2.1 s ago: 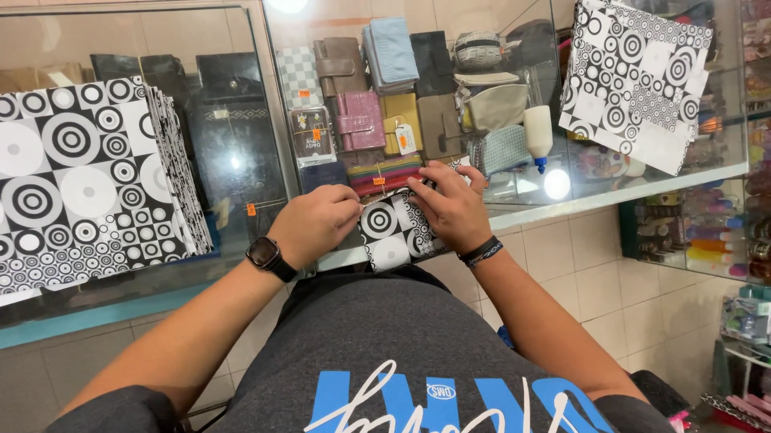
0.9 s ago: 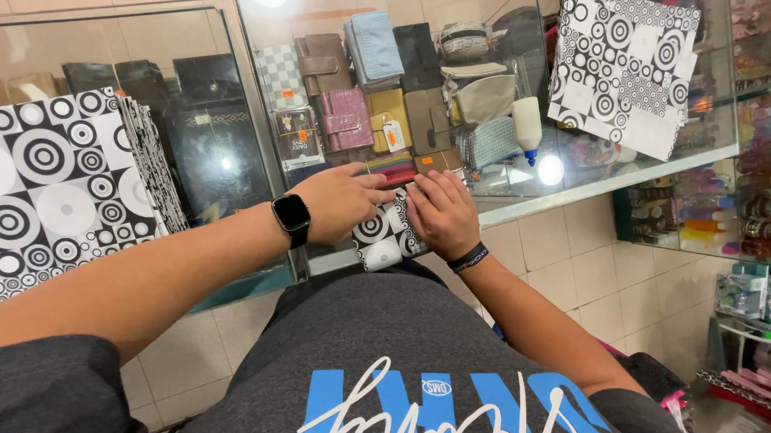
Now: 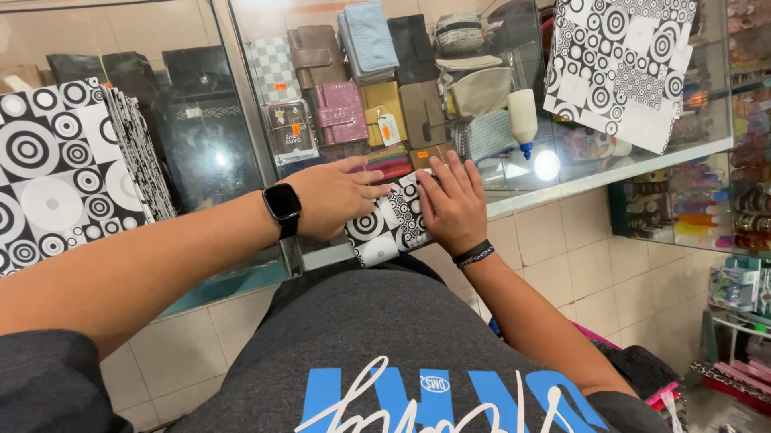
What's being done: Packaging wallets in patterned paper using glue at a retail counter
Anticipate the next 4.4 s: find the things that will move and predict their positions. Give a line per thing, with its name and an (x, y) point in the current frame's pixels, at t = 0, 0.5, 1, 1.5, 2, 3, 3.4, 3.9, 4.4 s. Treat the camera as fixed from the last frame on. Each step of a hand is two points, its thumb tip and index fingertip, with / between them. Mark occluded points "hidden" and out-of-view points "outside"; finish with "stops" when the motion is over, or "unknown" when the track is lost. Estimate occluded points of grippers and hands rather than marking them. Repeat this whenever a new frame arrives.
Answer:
black-and-white circle-patterned paper bag: (400, 216) (399, 221) (399, 221) (404, 218) (398, 218) (404, 229) (425, 235) (442, 243) (389, 255)
left hand: (342, 219)/(361, 209) (339, 238)/(365, 212) (344, 252)/(371, 210) (323, 256)/(343, 227) (321, 254)/(336, 229) (331, 268)/(341, 228) (354, 267)/(354, 226) (379, 278)/(398, 258) (272, 278)/(287, 246)
right hand: (418, 184)/(418, 170) (426, 187)/(405, 170) (437, 193)/(405, 179) (465, 181)/(439, 162) (469, 178)/(442, 159) (446, 196)/(435, 162) (456, 192)/(449, 157) (449, 201)/(452, 153) (460, 184)/(460, 157)

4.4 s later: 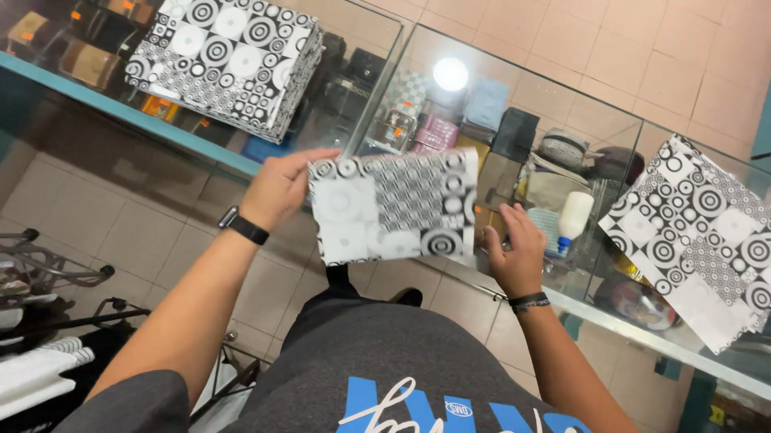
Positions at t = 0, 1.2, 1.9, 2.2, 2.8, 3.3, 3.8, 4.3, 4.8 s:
black-and-white circle-patterned paper bag: (394, 207) (213, 51) (258, 61) stops
black-and-white circle-patterned paper bag: (699, 241) (699, 241) (699, 241) (699, 234) (727, 223) (607, 162) (443, 135) (436, 168) (439, 169)
white glue bottle with blue cap: (573, 219) (573, 219) (573, 219) (573, 219) (573, 219) (573, 219) (573, 219) (579, 209) (578, 142)
left hand: (311, 165)/(335, 153) (208, 96)/(222, 112) (335, 173)/(348, 170) (431, 208)/(440, 202) (567, 213)/(568, 184) (554, 182)/(587, 169) (481, 225)/(496, 189) (499, 203)/(512, 167) (511, 201)/(532, 138)
right hand: (488, 228)/(501, 206) (454, 206)/(471, 190) (608, 228)/(629, 214) (633, 259)/(639, 245) (695, 234)/(691, 230) (638, 217)/(639, 213) (520, 174)/(533, 149) (552, 193)/(592, 209) (567, 132)/(571, 127)

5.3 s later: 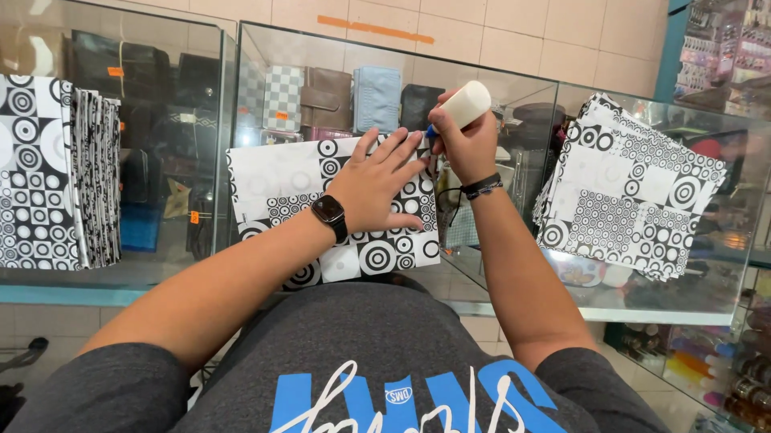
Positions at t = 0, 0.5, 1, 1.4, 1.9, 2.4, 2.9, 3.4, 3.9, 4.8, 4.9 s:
black-and-white circle-patterned paper bag: (333, 212) (331, 211) (330, 213) (330, 215) (327, 215) (337, 225) (366, 255) (368, 329) (358, 295) (324, 283) (323, 288)
white glue bottle with blue cap: (460, 108) (458, 116) (463, 162) (465, 201) (471, 234) (506, 225) (497, 221) stops
left hand: (425, 232)/(424, 157) (427, 233)/(417, 159) (425, 235)/(415, 163) (423, 235)/(415, 164) (425, 227)/(416, 159) (364, 186)/(384, 154) (354, 215)/(349, 178) (351, 311)/(333, 279) (293, 272)/(256, 232) (274, 252)/(286, 234) (273, 252)/(285, 237)
right hand: (432, 112)/(441, 102) (434, 117)/(438, 110) (439, 163)/(442, 157) (440, 202)/(446, 196) (449, 232)/(453, 227) (478, 243)/(504, 245) (379, 316)/(381, 328) (405, 328)/(397, 310) (405, 300)/(412, 305) (358, 259)/(397, 220) (339, 258)/(360, 217)

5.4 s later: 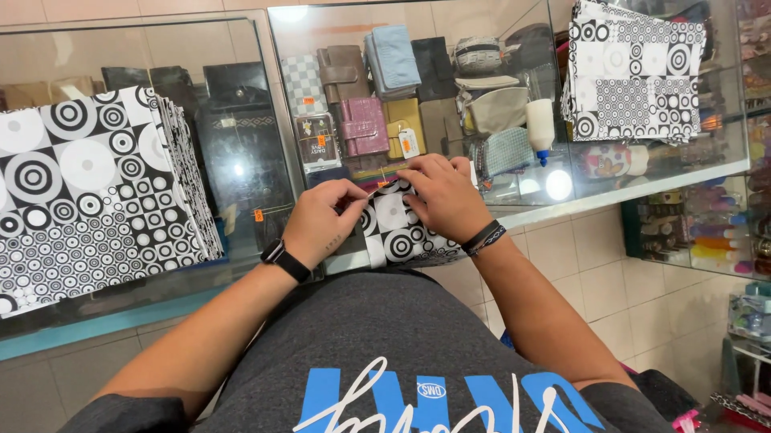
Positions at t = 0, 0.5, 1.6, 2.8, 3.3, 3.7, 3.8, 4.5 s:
black-and-white circle-patterned paper bag: (419, 219) (427, 217) (424, 223) (428, 221) (424, 222) (423, 222) (424, 223) (440, 229)
left hand: (361, 201)/(366, 197) (366, 219)/(367, 218) (359, 229)/(382, 213) (386, 239)/(404, 202) (369, 257)/(382, 214) (357, 260)/(369, 224) (360, 260)/(370, 224) (376, 266)/(380, 225)
right hand: (408, 198)/(401, 174) (404, 197)/(403, 184) (413, 207)/(415, 171) (420, 208)/(414, 180) (432, 196)/(443, 159) (431, 195)/(454, 153) (423, 197)/(438, 156) (467, 188)/(464, 151)

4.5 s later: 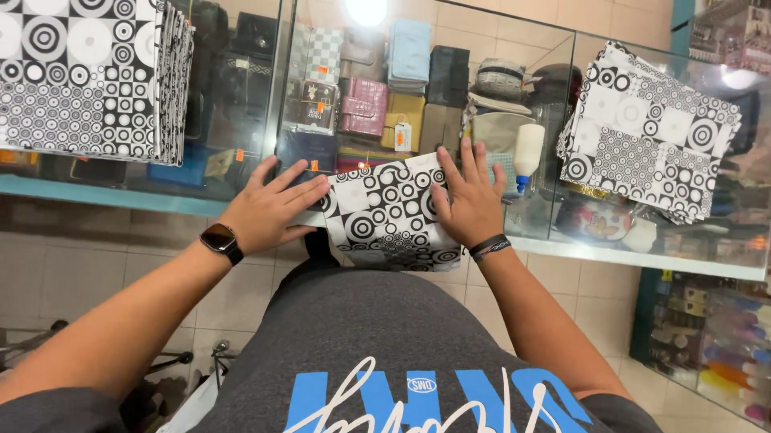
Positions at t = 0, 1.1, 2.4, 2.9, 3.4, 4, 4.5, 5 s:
black-and-white circle-patterned paper bag: (390, 214) (51, 32) (86, 57) stops
black-and-white circle-patterned paper bag: (651, 138) (651, 138) (651, 138) (651, 138) (647, 146) (636, 153) (640, 150) (643, 153)
left hand: (318, 228)/(331, 187) (67, 125)/(74, 131) (296, 181)/(313, 175) (409, 177)/(419, 172) (394, 187)/(405, 184) (390, 186)/(401, 186) (386, 181)/(399, 181) (387, 181)/(400, 180)
right hand: (433, 186)/(440, 148) (433, 185)/(449, 161) (565, 184)/(576, 157) (592, 175)/(591, 166) (571, 194)/(577, 173) (588, 201)/(597, 166) (593, 192)/(593, 154) (588, 172)/(589, 152)

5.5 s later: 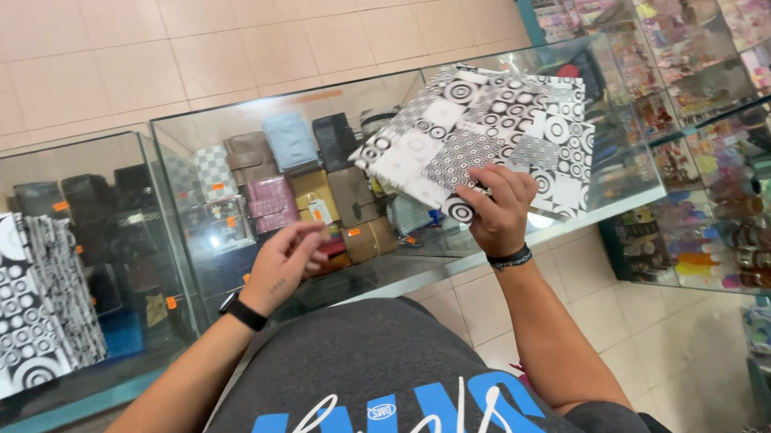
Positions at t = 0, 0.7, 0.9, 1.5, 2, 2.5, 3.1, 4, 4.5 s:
black-and-white circle-patterned paper bag: (448, 142) (278, 188) (258, 205) (258, 245) (265, 246) (275, 258) stops
white glue bottle with blue cap: (427, 190) (427, 190) (427, 190) (427, 190) (430, 188) (383, 150) (339, 141) (368, 187) (387, 219)
left hand: (313, 234)/(319, 222) (264, 258)/(264, 264) (284, 294)/(280, 312) (341, 274)/(330, 237) (348, 242)/(337, 200) (357, 241)/(318, 176) (353, 232)/(321, 181) (354, 240)/(320, 195) (352, 252)/(320, 196)
right hand: (470, 186)/(456, 191) (331, 259)/(319, 238) (313, 258)/(324, 232) (336, 221)/(331, 200) (391, 206)/(409, 181) (359, 159)/(366, 145) (317, 151)/(324, 140) (345, 196)/(351, 188) (365, 230)/(372, 218)

